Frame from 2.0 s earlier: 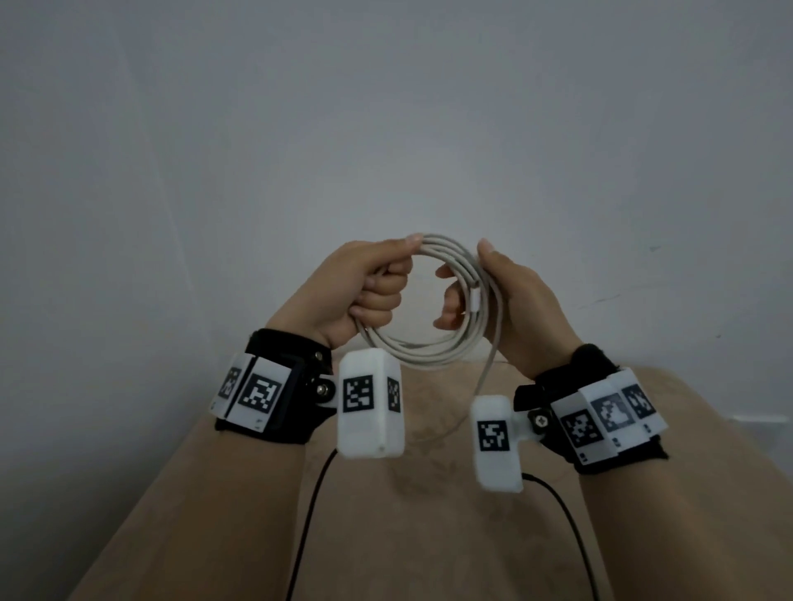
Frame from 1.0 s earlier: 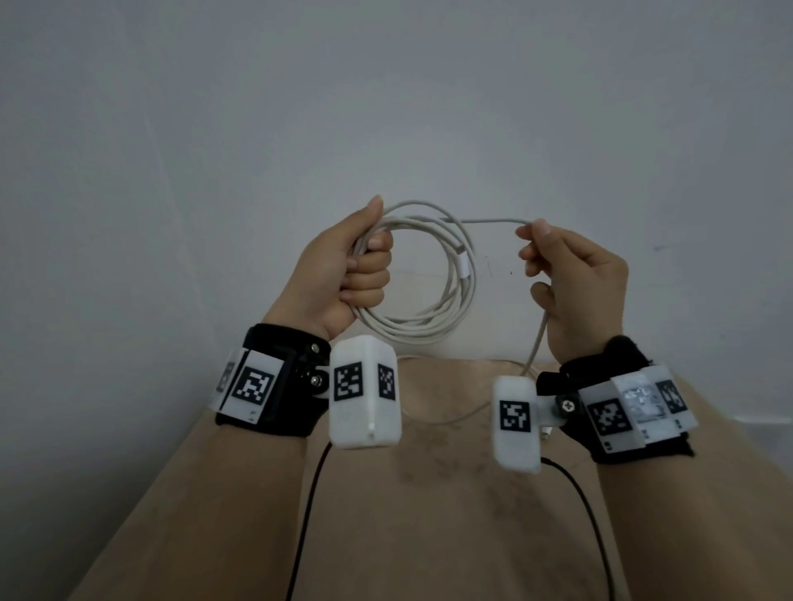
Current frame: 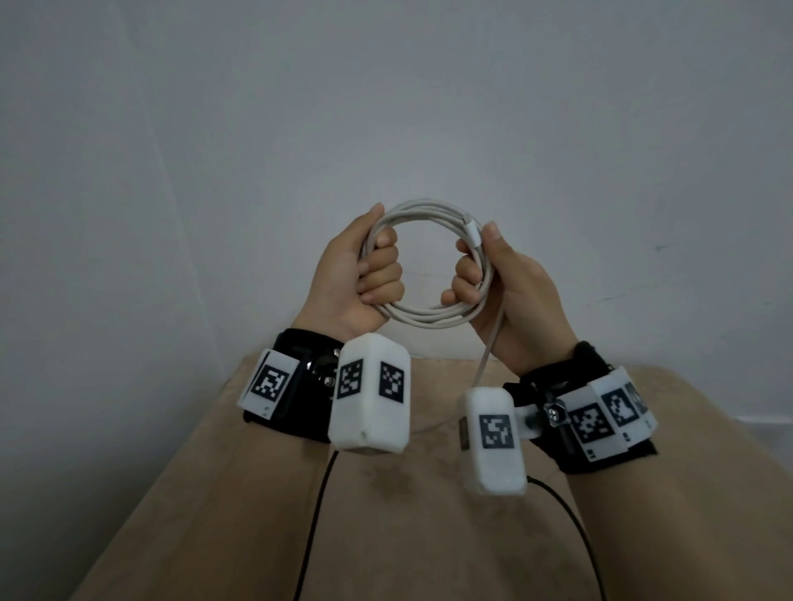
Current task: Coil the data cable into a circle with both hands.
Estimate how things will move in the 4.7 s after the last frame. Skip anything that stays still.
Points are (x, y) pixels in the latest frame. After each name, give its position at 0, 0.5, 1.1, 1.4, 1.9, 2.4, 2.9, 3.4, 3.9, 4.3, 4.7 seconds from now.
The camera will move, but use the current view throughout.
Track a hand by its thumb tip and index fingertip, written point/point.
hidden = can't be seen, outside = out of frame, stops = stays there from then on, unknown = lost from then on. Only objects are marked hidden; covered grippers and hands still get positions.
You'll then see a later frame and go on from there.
white data cable: (425, 264) (436, 276) (434, 347) (431, 337) (385, 262) (412, 246) (428, 276) (419, 340) (355, 247) (385, 247) (411, 249)
left hand: (383, 205)/(384, 243) (398, 216)/(385, 261) (464, 253)/(432, 313) (453, 261)/(419, 298) (350, 203)/(343, 242) (357, 198)/(364, 241) (380, 231)/(407, 255) (436, 287)/(398, 307) (310, 204)/(306, 245) (337, 201)/(339, 245) (361, 207)/(370, 251)
right hand: (488, 222)/(456, 245) (493, 229)/(470, 260) (449, 269)/(452, 311) (457, 260)/(438, 304) (466, 258)/(446, 269) (448, 258)/(443, 272) (470, 264)/(465, 277) (446, 300)/(439, 315) (499, 252)/(488, 279) (448, 268)/(425, 299) (435, 268)/(403, 295)

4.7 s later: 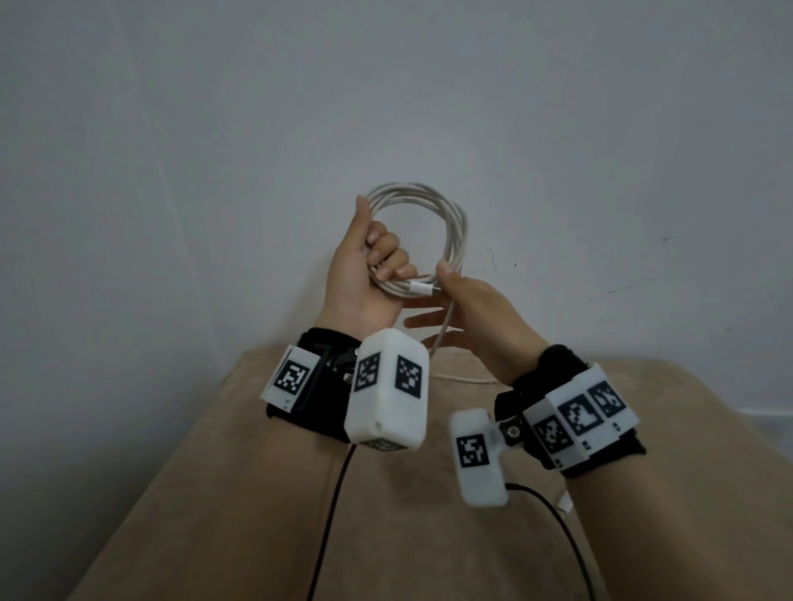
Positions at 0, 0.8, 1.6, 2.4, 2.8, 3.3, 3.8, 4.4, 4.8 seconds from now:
white data cable: (414, 240) (420, 267) (432, 274) (435, 349) (436, 313) (398, 264) (425, 251) (427, 292) (418, 338)
left hand: (362, 198)/(372, 243) (394, 250)/(400, 259) (411, 234)/(383, 264) (443, 291)/(409, 315) (427, 244)/(394, 282) (366, 198)/(347, 245) (379, 194)/(371, 244) (404, 215)/(408, 261) (418, 247)/(417, 318)
right hand: (438, 260)/(405, 288) (460, 262)/(447, 286) (476, 247)/(473, 274) (446, 293)/(458, 319) (465, 244)/(433, 281) (460, 262)/(447, 271) (414, 290)/(403, 291) (445, 279)/(443, 317) (436, 315)/(454, 347)

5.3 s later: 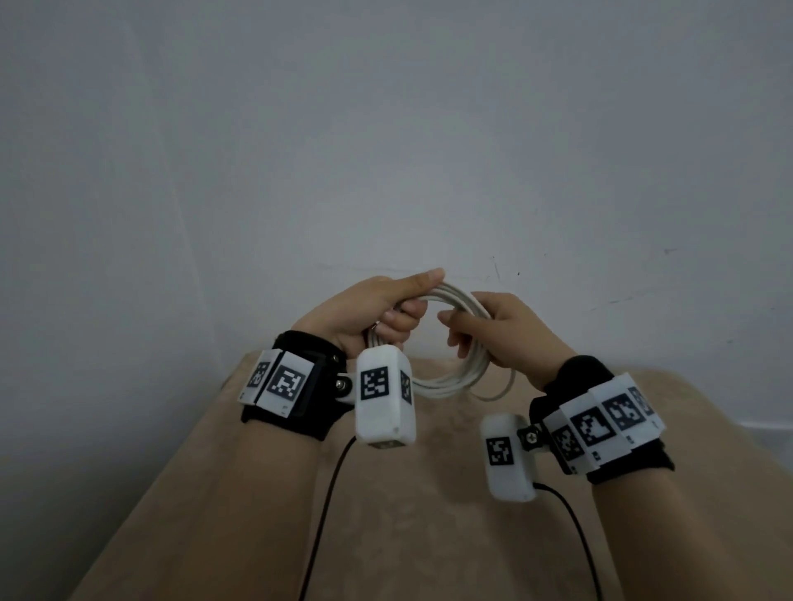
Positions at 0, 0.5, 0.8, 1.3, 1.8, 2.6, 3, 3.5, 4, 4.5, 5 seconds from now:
white data cable: (430, 340) (393, 254) (408, 251) (427, 244) (437, 249) (423, 341) (421, 353) (398, 288) (410, 278) (436, 284) (437, 336)
left hand: (443, 270)/(406, 304) (338, 190)/(335, 250) (349, 190)/(355, 249) (356, 201)/(372, 257) (369, 208)/(388, 262) (432, 256)/(428, 306) (451, 279)/(417, 312) (370, 222)/(355, 266) (365, 222)/(364, 268) (382, 237)/(391, 279) (449, 266)/(432, 248)
right hand: (441, 310)/(453, 333) (484, 262)/(460, 278) (456, 280)/(437, 302) (461, 286)/(431, 274) (460, 273)/(455, 286) (447, 309)/(461, 330) (441, 304)/(439, 334) (490, 247)/(454, 282) (469, 242)/(446, 294) (455, 275)/(456, 292) (444, 312)/(450, 320)

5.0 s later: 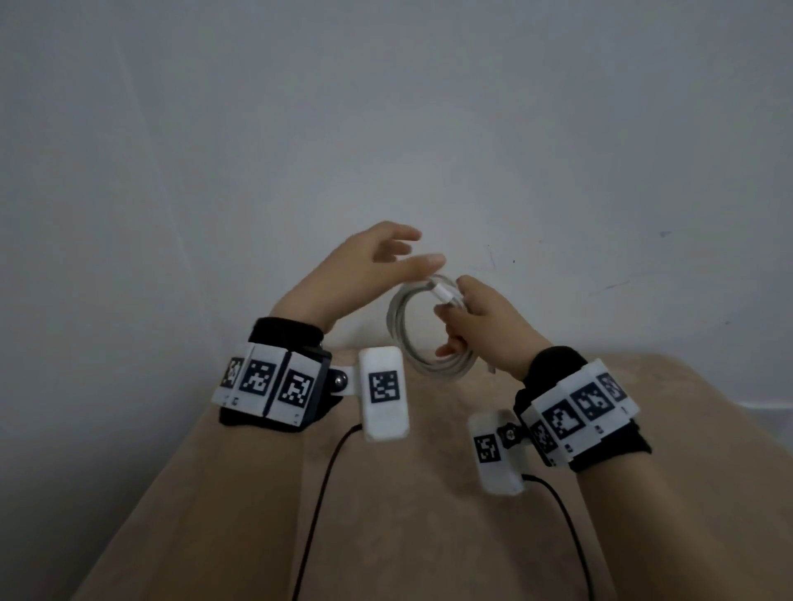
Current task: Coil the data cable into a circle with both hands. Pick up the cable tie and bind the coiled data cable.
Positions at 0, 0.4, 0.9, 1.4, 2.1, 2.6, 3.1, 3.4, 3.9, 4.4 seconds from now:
white data cable: (432, 326) (420, 352) (438, 362) (438, 336) (290, 317) (289, 309) (371, 283) (377, 286) (413, 281) (428, 290)
black cable tie: hidden hidden hidden hidden (328, 377) (345, 360) (426, 288) (485, 254) (455, 265) (459, 265)
left hand: (441, 255)/(425, 238) (447, 301)/(454, 287) (465, 319)/(451, 308) (465, 278)/(487, 277) (286, 256)/(304, 264) (283, 242)/(302, 249) (353, 217)/(371, 221) (360, 223)/(372, 226) (402, 222)/(424, 221) (426, 230)/(430, 200)
right hand: (439, 302)/(445, 310) (402, 316)/(411, 321) (403, 328)/(436, 287) (418, 303)/(444, 260) (367, 354)/(336, 356) (347, 366)/(350, 359) (435, 283)/(427, 283) (498, 241)/(491, 242) (447, 238)/(435, 234) (450, 237)/(440, 249)

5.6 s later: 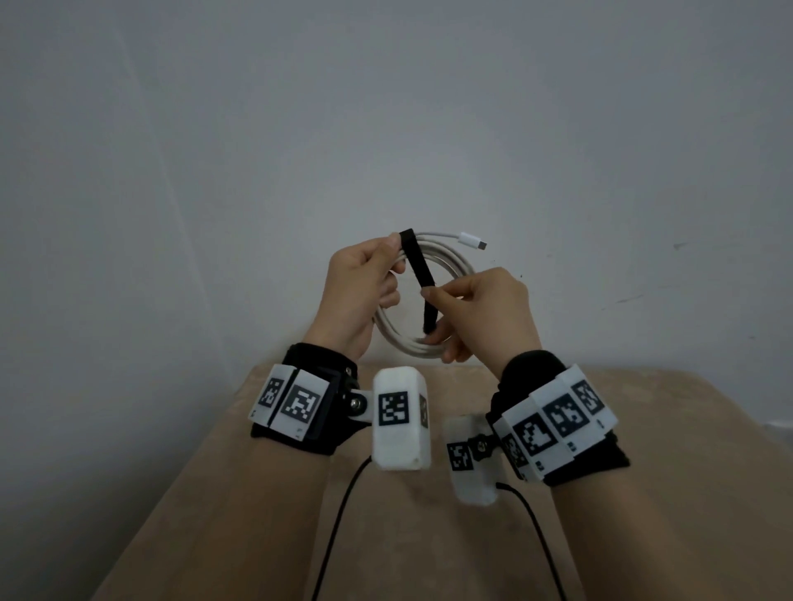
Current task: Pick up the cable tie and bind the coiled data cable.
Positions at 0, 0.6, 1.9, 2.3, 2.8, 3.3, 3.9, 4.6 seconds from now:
white data cable: (425, 296) (413, 293) (439, 358) (433, 354) (435, 341) (432, 349) (428, 337) (425, 332)
black cable tie: (421, 273) (398, 243) (469, 298) (464, 292) (461, 281) (454, 290) (435, 279) (424, 275)
left hand: (391, 238)/(410, 248) (380, 235)/(400, 245) (448, 299)/(470, 304) (442, 292)/(464, 300) (440, 281)/(460, 278) (440, 286)/(453, 294) (425, 271)/(433, 286) (414, 266)/(412, 290)
right hand: (428, 286)/(423, 306) (505, 237)/(492, 274) (468, 281)/(468, 302) (467, 272)/(465, 289) (470, 260)/(464, 276) (454, 269)/(452, 280) (440, 265)/(441, 259) (420, 294)/(424, 290)

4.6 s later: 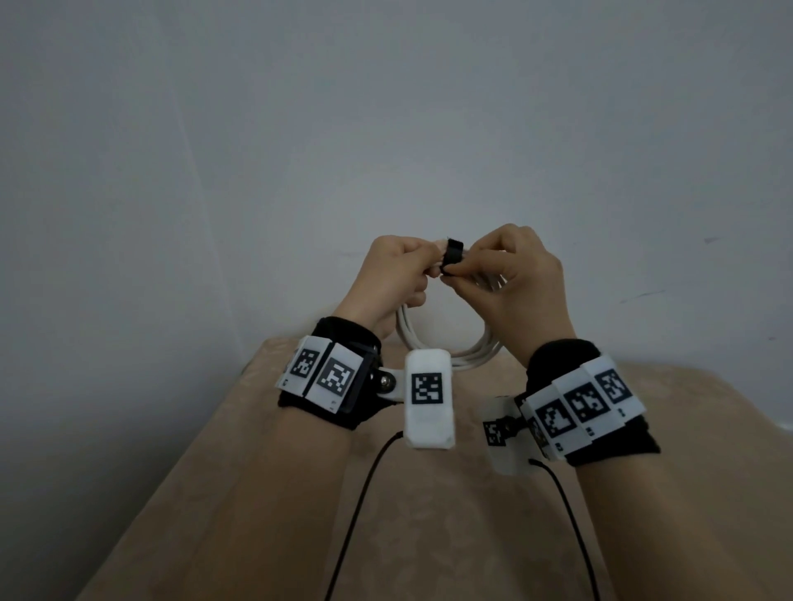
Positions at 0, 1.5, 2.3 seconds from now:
white data cable: (449, 312) (460, 342) (455, 349)
black cable tie: (452, 254) (468, 290) (453, 312)
left hand: (440, 244)/(439, 269) (458, 276)/(455, 291) (417, 341)/(419, 324)
right hand: (446, 274)/(450, 270) (450, 303)/(454, 265) (480, 338)/(480, 349)

